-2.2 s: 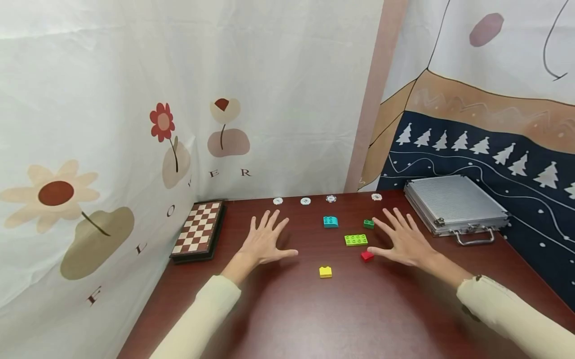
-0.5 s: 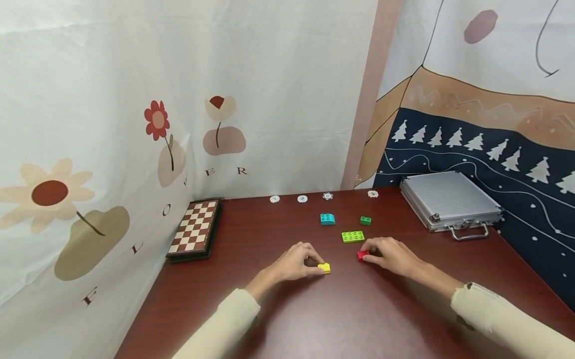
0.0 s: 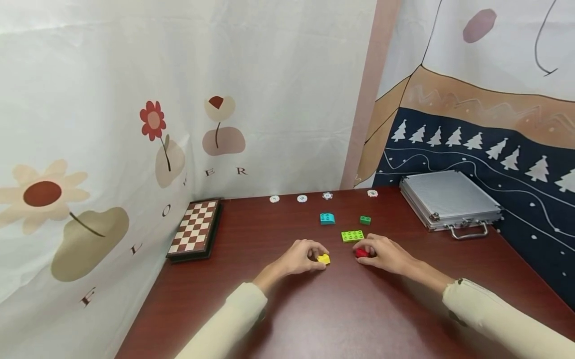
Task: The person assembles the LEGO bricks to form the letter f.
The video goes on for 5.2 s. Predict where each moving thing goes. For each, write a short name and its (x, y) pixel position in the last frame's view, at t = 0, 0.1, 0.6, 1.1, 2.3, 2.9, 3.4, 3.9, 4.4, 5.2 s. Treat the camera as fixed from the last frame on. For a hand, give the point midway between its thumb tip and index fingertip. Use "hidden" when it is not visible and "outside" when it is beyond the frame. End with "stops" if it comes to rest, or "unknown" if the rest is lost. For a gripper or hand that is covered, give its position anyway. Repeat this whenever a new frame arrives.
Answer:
red LEGO brick: (361, 253) (361, 254) (359, 254) (357, 254) (330, 249) stops
right hand: (350, 257) (348, 258) (350, 255) (349, 254) (322, 252) (321, 252) (321, 254) (328, 247) (344, 235) (338, 236)

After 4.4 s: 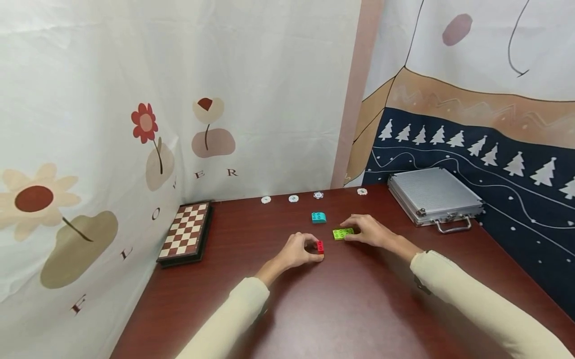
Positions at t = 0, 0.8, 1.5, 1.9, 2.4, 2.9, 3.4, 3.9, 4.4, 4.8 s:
long lime green LEGO brick: (343, 233) (339, 231) (327, 241) (323, 243) (323, 244) (322, 245) (319, 245) (318, 245) (312, 242) (310, 240)
left hand: (315, 253) (315, 251) (314, 252) (314, 252) (315, 251) (314, 252) (310, 253) (309, 252) (303, 249) (301, 248)
right hand: (335, 233) (330, 234) (317, 244) (314, 247) (313, 247) (312, 248) (317, 236) (344, 215) (351, 215) (347, 219)

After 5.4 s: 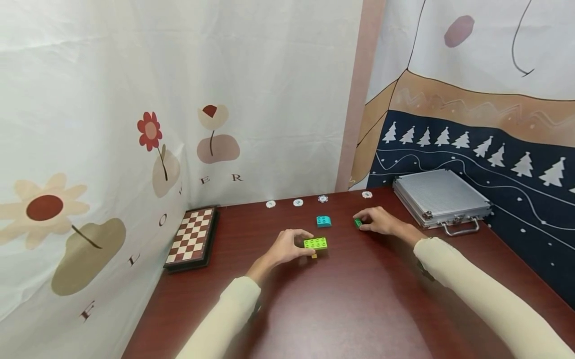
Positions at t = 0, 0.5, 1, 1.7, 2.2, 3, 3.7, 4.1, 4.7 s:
small dark green LEGO brick: (358, 222) (356, 224) (340, 224) (316, 236) (313, 239) stops
right hand: (350, 223) (346, 224) (331, 225) (307, 239) (303, 242) (301, 243) (301, 245) (309, 229) (317, 218)

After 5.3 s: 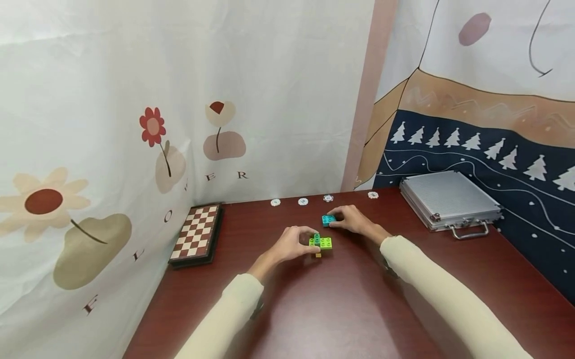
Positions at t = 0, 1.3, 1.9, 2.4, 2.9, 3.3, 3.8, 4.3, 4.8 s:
turquoise LEGO brick: (329, 219) (324, 229) (321, 233) (321, 234) (322, 235) (321, 235) (322, 235) (324, 235) (328, 229)
right hand: (321, 220) (316, 232) (313, 237) (312, 237) (312, 237) (312, 238) (313, 238) (315, 238) (323, 230)

